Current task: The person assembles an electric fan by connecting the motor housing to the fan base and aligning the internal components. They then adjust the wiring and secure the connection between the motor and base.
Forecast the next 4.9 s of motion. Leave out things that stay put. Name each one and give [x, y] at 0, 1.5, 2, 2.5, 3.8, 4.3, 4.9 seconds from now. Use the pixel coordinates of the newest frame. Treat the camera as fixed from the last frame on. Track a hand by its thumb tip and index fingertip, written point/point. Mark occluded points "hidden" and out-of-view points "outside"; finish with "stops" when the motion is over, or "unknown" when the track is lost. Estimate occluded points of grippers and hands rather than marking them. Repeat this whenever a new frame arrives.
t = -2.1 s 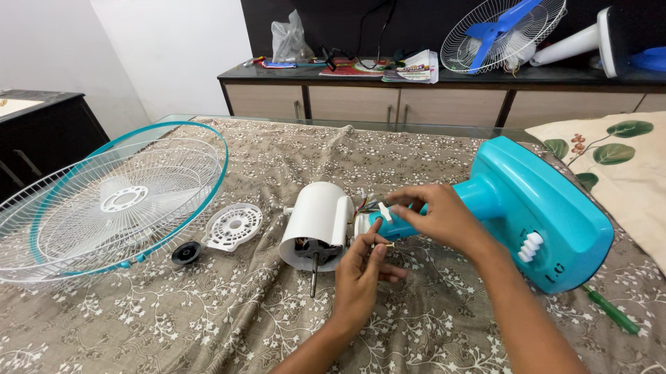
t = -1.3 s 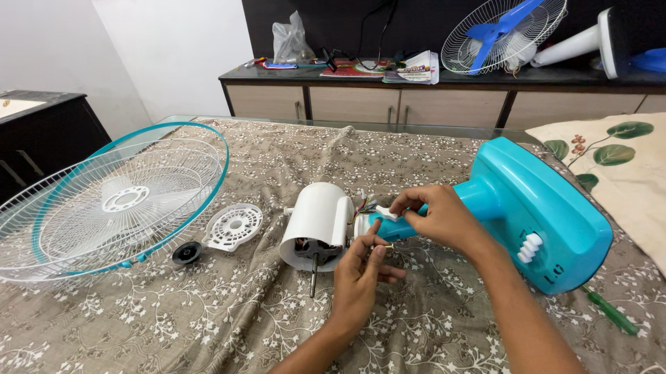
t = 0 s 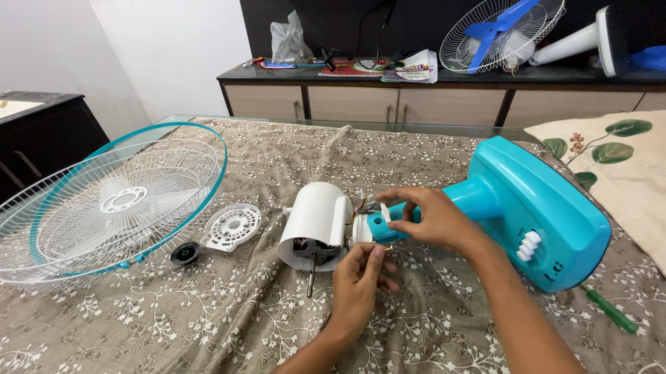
metal bolt: [383, 247] [384, 239] [385, 238] [387, 248] [395, 250] [395, 239] [374, 217]
left hand: [379, 249]/[388, 255] [370, 244]/[386, 243] [372, 243]/[382, 241] [372, 246]/[388, 266] [383, 250]/[398, 250] [381, 250]/[394, 253] [383, 261]/[394, 257]
right hand: [391, 230]/[376, 198] [392, 242]/[389, 232] [395, 242]/[390, 231] [401, 246]/[390, 240] [409, 248]/[401, 241] [410, 234]/[397, 226] [378, 219]/[367, 210]

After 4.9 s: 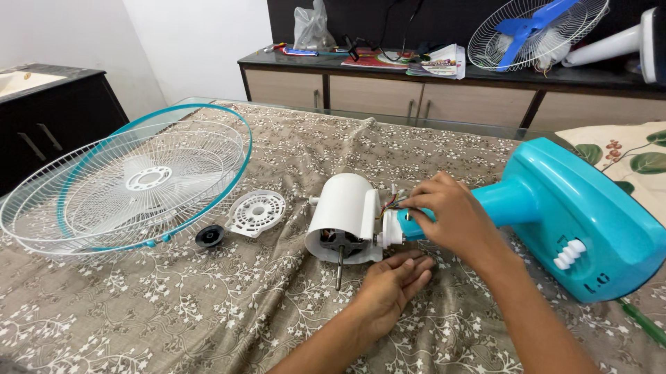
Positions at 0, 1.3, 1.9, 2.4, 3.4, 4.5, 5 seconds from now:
small metal nut: hidden hidden [402, 267] hidden hidden hidden [407, 246]
left hand: [409, 259]/[420, 256] [410, 252]/[418, 255] [400, 246]/[414, 253] [410, 251]/[411, 236] [423, 246]/[414, 231] [419, 247]/[420, 240] [421, 247]/[425, 238]
right hand: [412, 216]/[401, 206] [403, 216]/[408, 211] [406, 211]/[412, 208] [406, 217]/[413, 209] [410, 209]/[405, 201] [429, 211]/[416, 211] [431, 223]/[414, 208]

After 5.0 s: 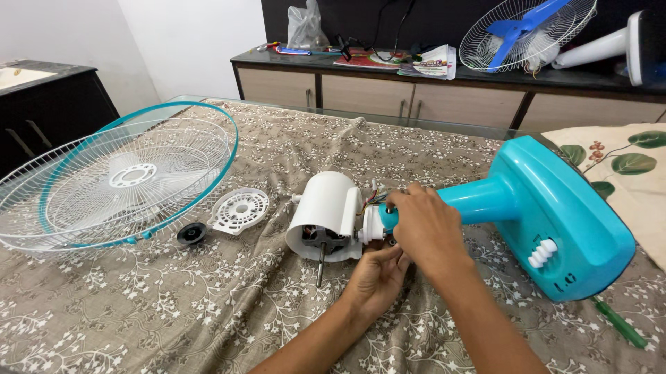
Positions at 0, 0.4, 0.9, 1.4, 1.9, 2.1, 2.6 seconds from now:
left hand: [400, 244]/[405, 235] [402, 245]/[405, 237] [381, 228]/[398, 224] [372, 225]/[397, 218] [375, 224]/[398, 222] [383, 235]/[395, 233] [390, 236]/[400, 231]
right hand: [409, 220]/[393, 205] [411, 221]/[393, 207] [400, 211]/[391, 200] [395, 206]/[391, 203] [397, 211]/[391, 208] [400, 212]/[393, 208] [394, 218]/[391, 215]

